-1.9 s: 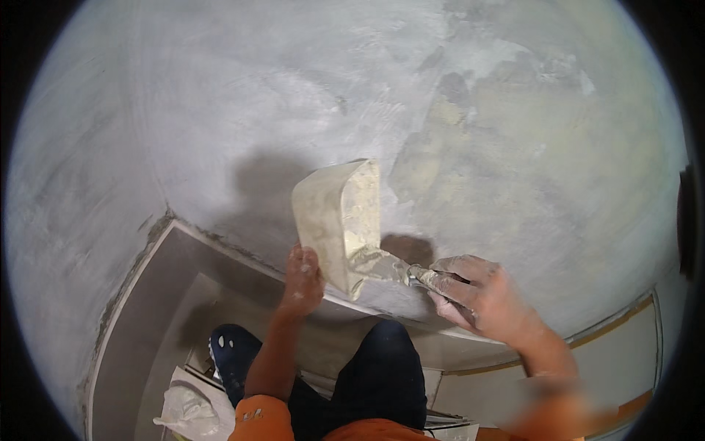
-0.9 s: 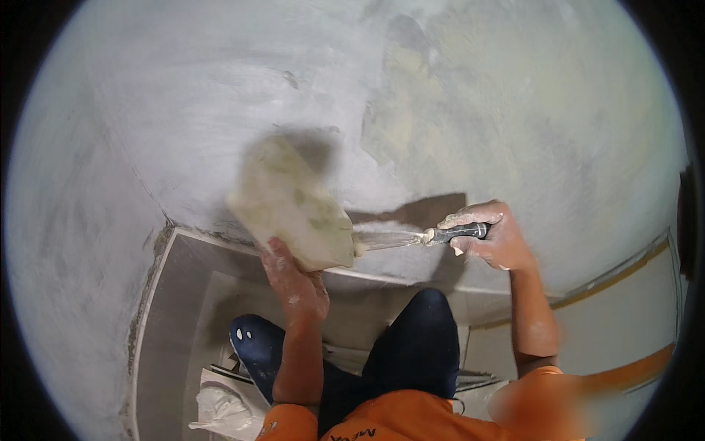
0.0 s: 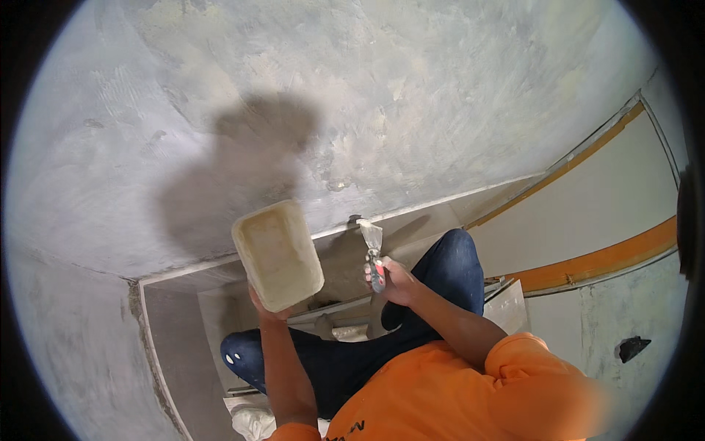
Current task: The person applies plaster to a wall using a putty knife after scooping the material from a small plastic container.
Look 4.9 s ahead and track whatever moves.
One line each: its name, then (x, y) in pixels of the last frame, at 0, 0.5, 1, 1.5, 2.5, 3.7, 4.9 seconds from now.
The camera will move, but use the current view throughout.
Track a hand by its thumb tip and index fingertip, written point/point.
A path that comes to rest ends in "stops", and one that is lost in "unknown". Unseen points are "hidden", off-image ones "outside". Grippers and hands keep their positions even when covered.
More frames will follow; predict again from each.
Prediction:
cream plastic plaster container: (278, 255) (240, 261) (229, 263) (245, 253) (240, 255) (121, 207) (70, 175)
putty knife with black and red handle: (373, 256) (348, 234) (334, 251) (344, 227) (351, 228) (319, 36) hidden
left hand: (251, 277)/(260, 254) (226, 285)/(232, 264) (223, 284)/(228, 262) (226, 278)/(237, 257) (226, 279)/(235, 258) (117, 273)/(126, 215) (61, 242)/(67, 163)
right hand: (378, 258)/(369, 262) (335, 234)/(342, 236) (320, 264)/(332, 254) (331, 225)/(334, 231) (349, 240)/(343, 234) (393, 121)/(358, 36) outside

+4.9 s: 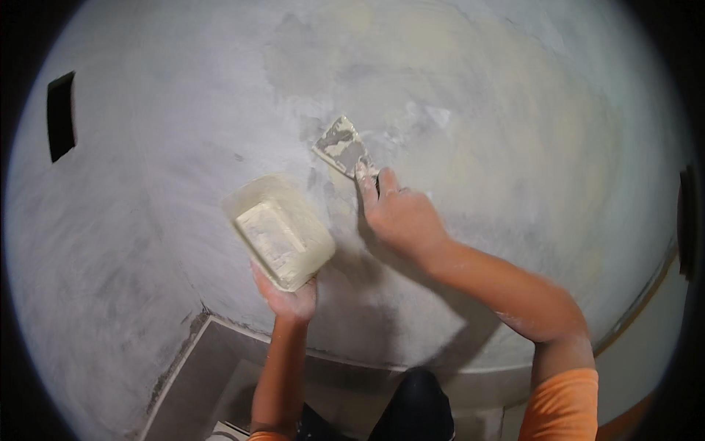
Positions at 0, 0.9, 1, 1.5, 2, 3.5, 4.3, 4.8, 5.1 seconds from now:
cream plastic plaster container: (279, 233) (272, 236) (270, 238) (276, 239) (252, 245) (295, 267) (326, 269) (329, 275) (334, 276)
putty knife with black and red handle: (357, 162) (382, 237) (379, 239) (366, 220) (358, 151) (372, 263) (377, 279) stops
left hand: (257, 253)/(275, 225) (249, 261)/(263, 239) (243, 261)/(257, 238) (246, 264)/(262, 246) (225, 274)/(243, 250) (265, 285)/(280, 272) (303, 286)/(310, 280) (312, 292)/(306, 285) (316, 295)/(312, 282)
right hand: (387, 205)/(378, 182) (386, 270)/(385, 255) (382, 265)/(382, 249) (359, 254)/(365, 235) (353, 193)/(357, 171) (383, 269)/(368, 259) (386, 292)/(376, 280) stops

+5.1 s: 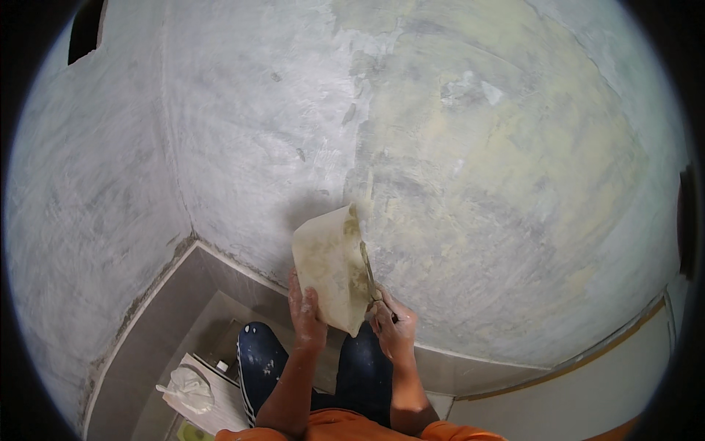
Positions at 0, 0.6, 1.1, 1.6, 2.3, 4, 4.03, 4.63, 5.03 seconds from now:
cream plastic plaster container: (333, 268) (335, 272) (319, 267) (358, 282) (387, 213) (346, 218) (347, 219) (345, 218) (338, 217)
putty knife with black and red handle: (373, 287) (382, 299) (395, 297) (407, 291) (515, 165) (491, 135) (486, 141) (494, 113) (485, 175)
left hand: (306, 286)/(307, 265) (303, 290)/(314, 271) (285, 288)/(299, 272) (331, 293)/(336, 273) (342, 222)/(351, 209) (299, 235)/(315, 215) (300, 236)/(317, 217) (298, 236)/(321, 216) (294, 237)/(313, 216)
right hand: (378, 305)/(374, 287) (380, 300)/(379, 284) (392, 324)/(399, 301) (403, 317)/(416, 293) (516, 200)/(523, 175) (475, 167)/(489, 150) (467, 174)/(481, 158) (476, 146)/(491, 132) (476, 202)/(488, 185)

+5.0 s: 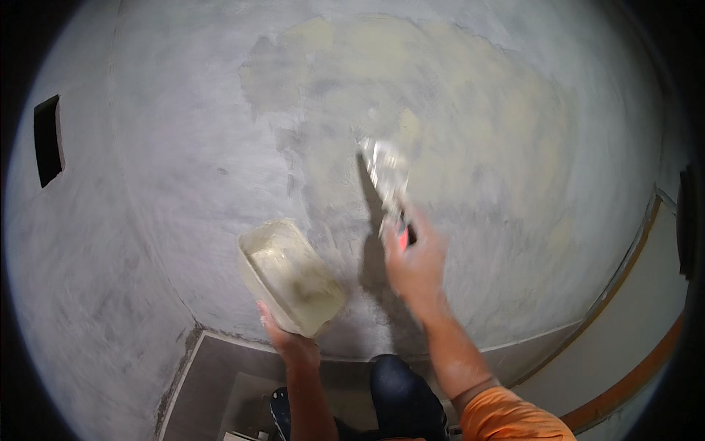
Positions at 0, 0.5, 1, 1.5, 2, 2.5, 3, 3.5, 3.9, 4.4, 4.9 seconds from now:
cream plastic plaster container: (291, 278) (295, 278) (286, 282) (278, 284) (286, 275) (279, 274) (235, 286) (251, 280) (255, 281) (236, 284) (236, 285)
putty knife with black and red handle: (392, 195) (387, 259) (331, 129) (370, 76) (311, 145) (335, 102) (314, 62) (375, 177) (337, 97) (324, 106) (316, 238)
left hand: (258, 305)/(274, 283) (261, 304)/(276, 283) (257, 309)/(267, 290) (254, 310)/(261, 290) (263, 301)/(270, 280) (255, 305)/(265, 280) (219, 321)/(221, 294) (227, 315)/(231, 289) (225, 319)/(232, 291) (220, 321)/(223, 295) (215, 322)/(220, 297)
right hand: (391, 223)/(400, 202) (391, 276)/(396, 254) (352, 138)/(358, 134) (393, 61)/(415, 50) (325, 119)/(330, 114) (352, 103)/(374, 93) (345, 58)/(370, 62) (383, 190)/(386, 200) (331, 121)/(327, 142) (318, 114)/(314, 129) (314, 241)/(311, 254)

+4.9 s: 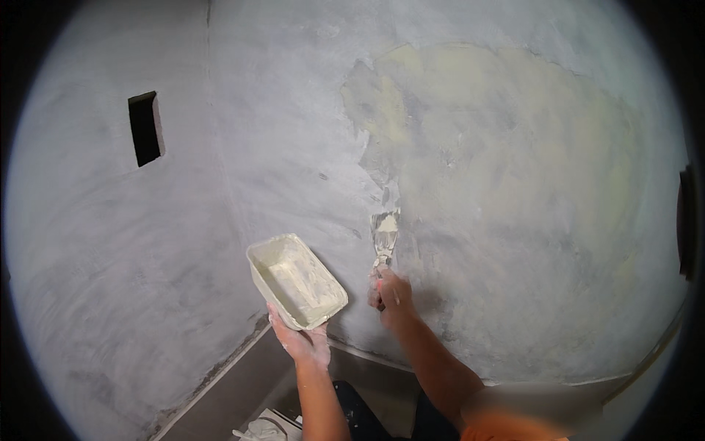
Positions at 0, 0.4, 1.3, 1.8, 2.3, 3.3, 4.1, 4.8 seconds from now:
cream plastic plaster container: (296, 281) (298, 281) (293, 284) (311, 296) (284, 283) (327, 303) (328, 281) (306, 247)
putty knife with black and red handle: (383, 256) (378, 171) (400, 221) (369, 319) (370, 356) (367, 351) (424, 285) (353, 107)
left hand: (267, 306)/(281, 288) (268, 306)/(283, 288) (263, 308)/(279, 292) (283, 314)/(299, 301) (261, 306)/(274, 289) (287, 308)/(300, 294) (300, 307)/(311, 291) (308, 283)/(279, 260)
right hand: (380, 257)/(376, 270) (378, 185)/(369, 196) (400, 228)/(389, 235) (383, 320)/(368, 341) (383, 355)/(380, 378) (386, 367)/(384, 353) (447, 297)/(429, 296) (357, 121)/(352, 136)

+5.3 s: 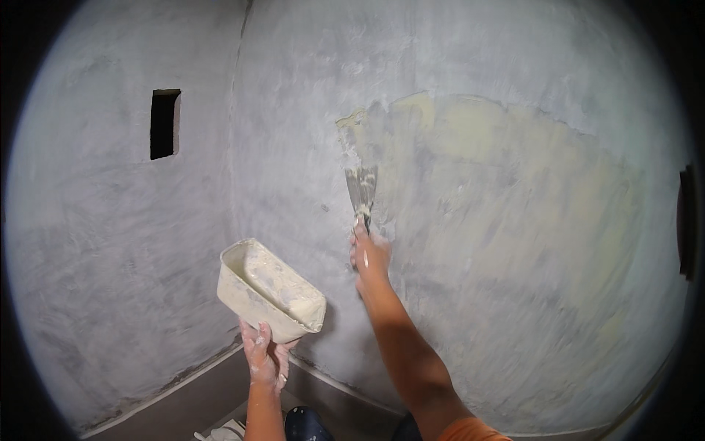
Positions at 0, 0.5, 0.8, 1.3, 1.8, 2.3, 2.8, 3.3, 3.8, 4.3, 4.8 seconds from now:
cream plastic plaster container: (271, 290) (301, 297) (296, 298) (280, 301) (271, 303) (278, 297) (261, 292) (258, 294) (269, 294) (257, 291) (261, 304)
putty knife with black and red handle: (362, 209) (356, 235) (349, 154) (360, 212) (361, 209) (386, 152) (376, 153) (383, 236) (378, 235) (357, 216) (359, 260)
left hand: (262, 323)/(251, 300) (264, 320)/(290, 302) (262, 321)/(285, 302) (251, 326)/(268, 306) (247, 329)/(260, 309) (250, 322)/(265, 302) (237, 318)/(251, 298) (233, 320)/(245, 300) (240, 318)/(253, 299) (231, 320)/(243, 297) (239, 326)/(253, 309)
right hand: (357, 226)/(351, 234) (360, 256)/(367, 243) (347, 174)/(349, 176) (349, 218)/(342, 228) (351, 213)/(349, 222) (378, 164)/(377, 182) (371, 158)/(368, 180) (380, 238)/(374, 254) (371, 242)/(367, 258) (350, 231)/(349, 250) (364, 258)/(353, 275)

